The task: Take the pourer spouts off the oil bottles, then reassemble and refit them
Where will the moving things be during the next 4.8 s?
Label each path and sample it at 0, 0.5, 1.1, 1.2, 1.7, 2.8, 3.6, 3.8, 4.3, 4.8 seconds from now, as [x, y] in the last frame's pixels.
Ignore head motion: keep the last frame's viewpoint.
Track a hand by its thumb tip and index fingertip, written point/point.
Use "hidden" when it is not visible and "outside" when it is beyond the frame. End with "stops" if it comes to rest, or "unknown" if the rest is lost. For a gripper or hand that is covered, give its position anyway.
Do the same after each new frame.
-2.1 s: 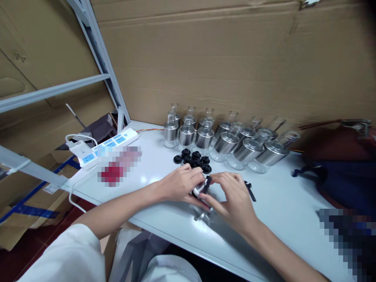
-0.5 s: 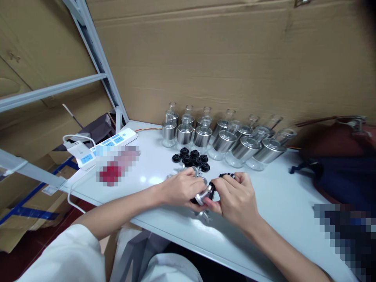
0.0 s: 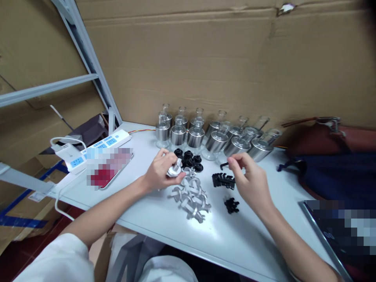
silver pourer spout: [175, 168] [178, 171] [189, 173] [190, 173] [192, 184] [173, 164] [176, 171] [187, 187] [226, 259] [230, 254]
black plastic spout lever: [225, 164] [239, 186] [244, 190] stops
small black spout tip cap: hidden hidden hidden hidden [204, 185] [250, 193] [241, 205] hidden hidden hidden
black ribbed stopper: hidden hidden hidden hidden hidden hidden hidden hidden [218, 257] [227, 254]
left hand: [186, 174]/[180, 169] [187, 174]/[183, 170] [193, 182]/[192, 172] [193, 182]/[193, 172] [195, 187]/[192, 184] [172, 164]/[176, 163] [175, 167]/[179, 168] [193, 189]/[192, 189] outside/[211, 242] [240, 265]/[205, 238]
right hand: [229, 158]/[229, 166] [229, 176]/[232, 180] [230, 173]/[225, 176] [230, 174]/[225, 178] [211, 182]/[205, 180] [254, 195]/[249, 194] [246, 209]/[243, 202] [245, 215]/[240, 212] [241, 248]/[236, 277] [245, 250]/outside

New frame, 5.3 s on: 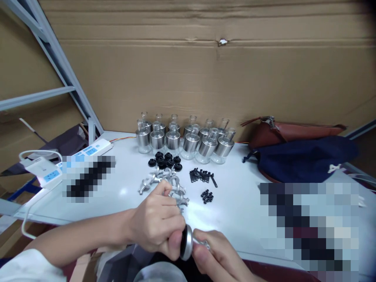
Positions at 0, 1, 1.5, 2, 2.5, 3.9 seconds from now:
silver pourer spout: [189, 242] [174, 228] [158, 219] [162, 214] hidden hidden
black ribbed stopper: [183, 241] [148, 162] stops
pile of silver pourer spouts: [163, 182] [163, 182] [163, 182] [163, 188] stops
left hand: [184, 225]/[169, 238] [146, 156]/[151, 156] [155, 158]/[153, 154] [151, 186]/[158, 170] [157, 211]/[162, 173] [131, 126]/[135, 122]
right hand: [195, 245]/[204, 268] [184, 231]/[182, 236] [169, 218]/[168, 230] [155, 223]/[174, 179] [162, 219]/[166, 172] unknown

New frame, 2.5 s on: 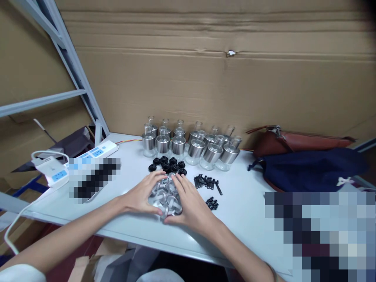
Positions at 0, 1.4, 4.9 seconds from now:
left hand: [162, 217]/[167, 178] [138, 130]/[141, 125] [133, 132]/[134, 130]

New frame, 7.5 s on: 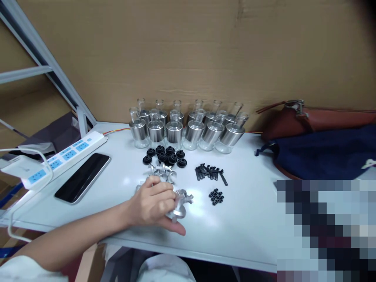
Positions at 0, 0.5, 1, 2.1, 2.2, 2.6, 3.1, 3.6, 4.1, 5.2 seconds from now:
small black spout tip cap: hidden hidden hidden hidden hidden hidden hidden hidden [222, 193] [201, 204]
left hand: [188, 235]/[173, 210] [186, 237]/[174, 209] [176, 212]/[174, 207] [186, 227]/[178, 204] [186, 224]/[179, 204] [186, 225]/[180, 206] [188, 225]/[180, 205] [190, 225]/[183, 206] [189, 224]/[182, 206] [188, 226]/[186, 207]

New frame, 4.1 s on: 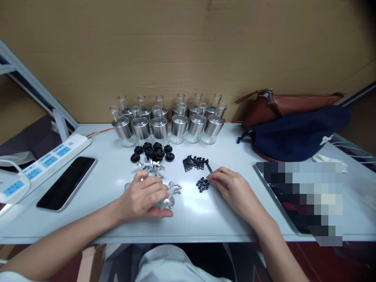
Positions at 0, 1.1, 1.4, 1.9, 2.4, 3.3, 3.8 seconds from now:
silver pourer spout: [173, 188] [174, 191] [175, 191] [176, 191] [176, 193] [174, 197] [176, 186]
small black spout tip cap: [208, 180] [186, 192] [186, 193] [186, 192] [187, 196] [185, 200] [190, 194]
left hand: [174, 212]/[168, 196] [174, 213]/[172, 197] [175, 215]/[173, 198] [172, 214]/[172, 198] [170, 212]/[174, 198] [165, 204]/[172, 194] [156, 193]/[164, 172]
right hand: [212, 179]/[206, 181] [186, 195]/[190, 196] [184, 195]/[189, 197] [188, 195]/[186, 196] [185, 199]/[182, 184] [186, 197]/[175, 195] [192, 193]/[183, 187]

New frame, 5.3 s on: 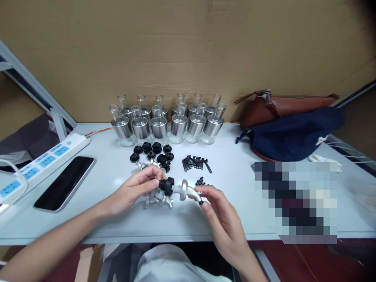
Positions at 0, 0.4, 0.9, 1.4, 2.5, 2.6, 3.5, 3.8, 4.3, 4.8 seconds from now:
silver pourer spout: [184, 190] [183, 196] [186, 207] [186, 211] [179, 216] [178, 209] [174, 197] [170, 204] [169, 204] [175, 195]
small black spout tip cap: [201, 202] [200, 205] [203, 210] hidden hidden hidden hidden hidden hidden [171, 183]
black ribbed stopper: [167, 186] [172, 196] [174, 207] [174, 212] [172, 223] [172, 217] [172, 205] [169, 210] [169, 209] [175, 204]
left hand: [161, 180]/[158, 185] [164, 187]/[163, 190] [168, 205]/[172, 200] [167, 210]/[171, 206] [166, 225]/[174, 207] [167, 233]/[178, 196] [171, 209]/[179, 196] [162, 217]/[174, 205] [160, 213]/[174, 204] [174, 219]/[177, 193]
right hand: [202, 200]/[192, 192] [199, 209]/[191, 193] [193, 208]/[192, 209] [189, 215]/[191, 221] [182, 214]/[179, 213] [180, 206]/[173, 205] [170, 209]/[171, 197] [167, 220]/[173, 207] [169, 219]/[171, 210] [177, 211]/[180, 198]

